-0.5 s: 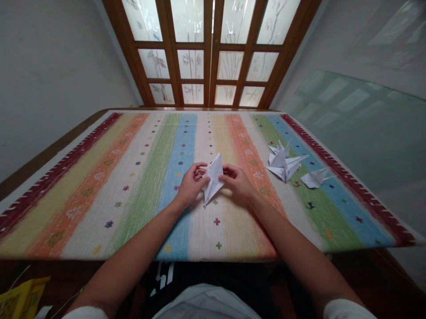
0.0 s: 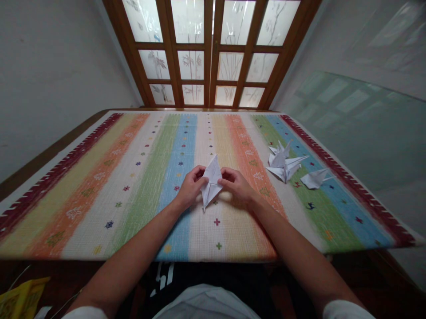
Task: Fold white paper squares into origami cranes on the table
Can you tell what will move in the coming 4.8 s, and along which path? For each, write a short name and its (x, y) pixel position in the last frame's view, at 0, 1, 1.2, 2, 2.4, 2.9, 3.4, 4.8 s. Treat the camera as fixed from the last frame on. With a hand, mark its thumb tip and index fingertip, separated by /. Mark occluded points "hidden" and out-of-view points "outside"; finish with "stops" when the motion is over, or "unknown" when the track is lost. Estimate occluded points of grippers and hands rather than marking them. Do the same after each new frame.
white paper crane / creased sheet: (212, 181) (212, 177) (212, 178) (213, 180) (212, 181) (214, 183) (212, 182) (219, 175)
left hand: (209, 180)/(209, 175) (208, 173)/(205, 167) (211, 173)/(208, 172) (209, 176)/(213, 177) (208, 176)/(210, 174) (208, 179)/(208, 170) (209, 178)/(210, 173) (200, 174)/(199, 167)
right hand: (216, 181)/(219, 181) (220, 173)/(219, 174) (218, 176)/(215, 177) (222, 171)/(218, 164) (218, 179)/(214, 165) (221, 175)/(218, 168) (216, 180)/(222, 181) (231, 169)/(235, 160)

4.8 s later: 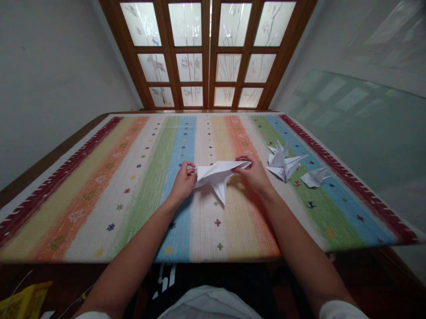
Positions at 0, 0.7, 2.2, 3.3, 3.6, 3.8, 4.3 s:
white paper crane / creased sheet: (218, 175) (222, 180) (214, 183) (129, 164) (125, 166) stops
white paper crane: (280, 171) (280, 171) (280, 171) (282, 170) (258, 167) (224, 166) (217, 174)
left hand: (200, 175)/(199, 168) (206, 170)/(206, 178) (217, 198)/(211, 175) (134, 172)/(120, 164) (167, 165)/(165, 158) (213, 170)/(210, 161) (213, 176)/(209, 176)
right hand: (231, 170)/(235, 161) (240, 160)/(240, 162) (218, 184)/(216, 169) (283, 169)/(285, 170) (267, 166)/(268, 170) (233, 166)/(234, 167) (220, 170)/(220, 172)

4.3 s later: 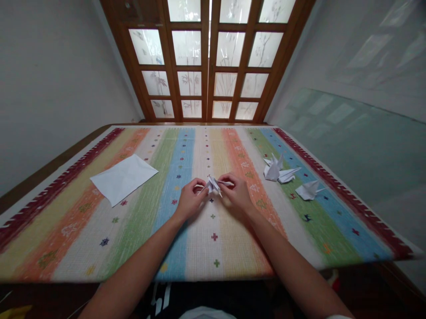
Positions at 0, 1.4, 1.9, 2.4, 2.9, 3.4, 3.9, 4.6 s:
white paper crane: (214, 186) (216, 184) (218, 183) (213, 187) (213, 195) (210, 192) (206, 187) (210, 187)
left hand: (210, 188)/(206, 188) (214, 195)/(212, 187) (213, 192)/(211, 193) (214, 192)/(210, 185) (211, 190)/(209, 189) (211, 187)/(210, 186) (202, 182)/(203, 181) (210, 194)/(207, 183)
right hand: (217, 182)/(217, 184) (218, 184)/(226, 180) (217, 186)/(227, 180) (213, 188)/(216, 183) (213, 187)/(220, 184) (215, 186)/(219, 185) (206, 200)/(209, 191) (223, 184)/(219, 180)

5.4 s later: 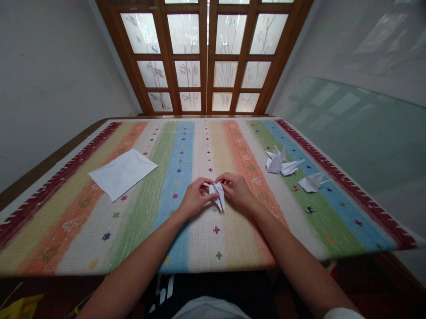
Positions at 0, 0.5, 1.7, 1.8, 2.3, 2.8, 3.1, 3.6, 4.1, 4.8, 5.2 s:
white paper crane: (218, 193) (221, 193) (215, 192) (216, 193) (217, 183) (212, 177) (214, 178) (216, 181) (217, 185) (217, 185) (218, 188)
left hand: (217, 195)/(214, 185) (221, 199)/(215, 186) (210, 191)/(209, 194) (210, 191)/(208, 194) (207, 186)/(209, 186) (217, 189)/(211, 186) (213, 183)/(206, 172) (217, 187)/(210, 184) (214, 187)/(207, 189) (212, 183)/(207, 178) (213, 186)/(213, 180)
right hand: (219, 184)/(214, 185) (219, 183)/(216, 185) (225, 185)/(218, 186) (225, 186)/(219, 188) (218, 185)/(213, 176) (213, 184)/(217, 184) (213, 185)/(218, 169) (216, 182)/(218, 179) (219, 181)/(225, 186) (218, 180)/(225, 173) (220, 176)/(220, 179)

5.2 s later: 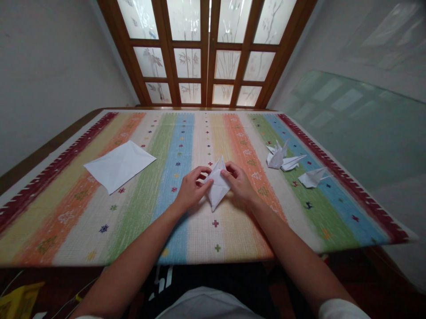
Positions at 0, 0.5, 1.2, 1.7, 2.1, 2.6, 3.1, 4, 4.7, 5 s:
white paper crane: (218, 183) (214, 182) (214, 177) (217, 178) (216, 178) (219, 173) (221, 170) stops
right hand: (220, 170)/(220, 173) (220, 175)/(218, 174) (218, 177)/(218, 164) (223, 172)/(218, 180) (218, 179)/(221, 155) (220, 171)/(231, 157) (223, 170)/(227, 160) (226, 165)/(228, 168) (229, 165)/(231, 168) (230, 163)/(231, 166)

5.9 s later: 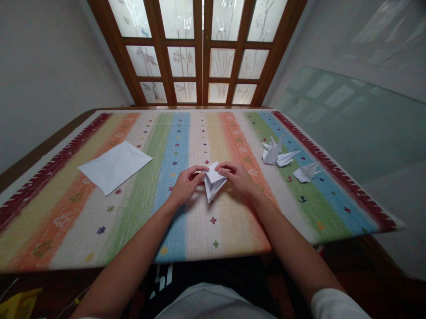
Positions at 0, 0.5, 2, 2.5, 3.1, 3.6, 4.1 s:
white paper crane: (214, 180) (211, 174) (199, 168) (201, 167) (207, 175) (208, 174) (216, 172)
left hand: (208, 173)/(209, 172) (206, 174)/(202, 170) (197, 166)/(184, 159) (203, 171)/(192, 155) (204, 174)/(200, 165) (200, 170)/(199, 164) (201, 175)/(201, 173)
right hand: (217, 170)/(215, 172) (220, 169)/(217, 159) (213, 175)/(217, 175) (209, 181)/(212, 175) (215, 170)/(219, 173) (216, 171)/(221, 164) (230, 157)/(240, 152)

